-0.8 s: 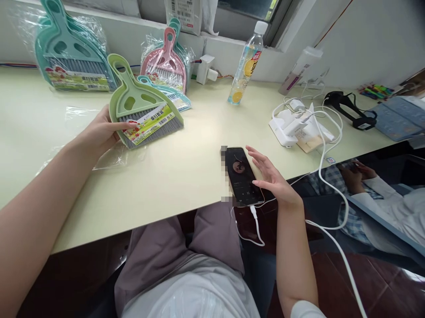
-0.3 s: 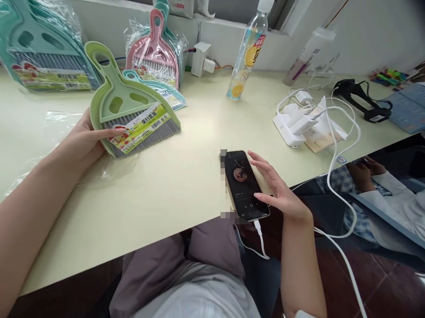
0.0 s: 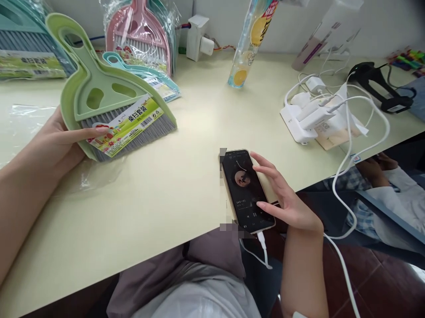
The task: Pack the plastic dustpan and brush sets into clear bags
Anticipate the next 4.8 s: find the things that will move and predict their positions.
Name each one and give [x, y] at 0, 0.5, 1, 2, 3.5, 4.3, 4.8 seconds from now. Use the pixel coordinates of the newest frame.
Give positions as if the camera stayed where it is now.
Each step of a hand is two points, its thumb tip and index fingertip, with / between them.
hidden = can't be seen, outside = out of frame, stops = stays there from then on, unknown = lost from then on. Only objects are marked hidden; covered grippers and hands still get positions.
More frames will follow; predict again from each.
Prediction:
left hand: [114, 135]/[105, 106] [116, 135]/[96, 94] [116, 134]/[93, 91] [115, 135]/[94, 92] [115, 134]/[105, 102] [115, 134]/[110, 105] [115, 135]/[110, 106]
right hand: [256, 202]/[251, 169] [256, 200]/[250, 169] [260, 200]/[255, 166] [260, 200]/[254, 171] [266, 194]/[261, 166] [265, 195]/[260, 171] [267, 190]/[260, 168]

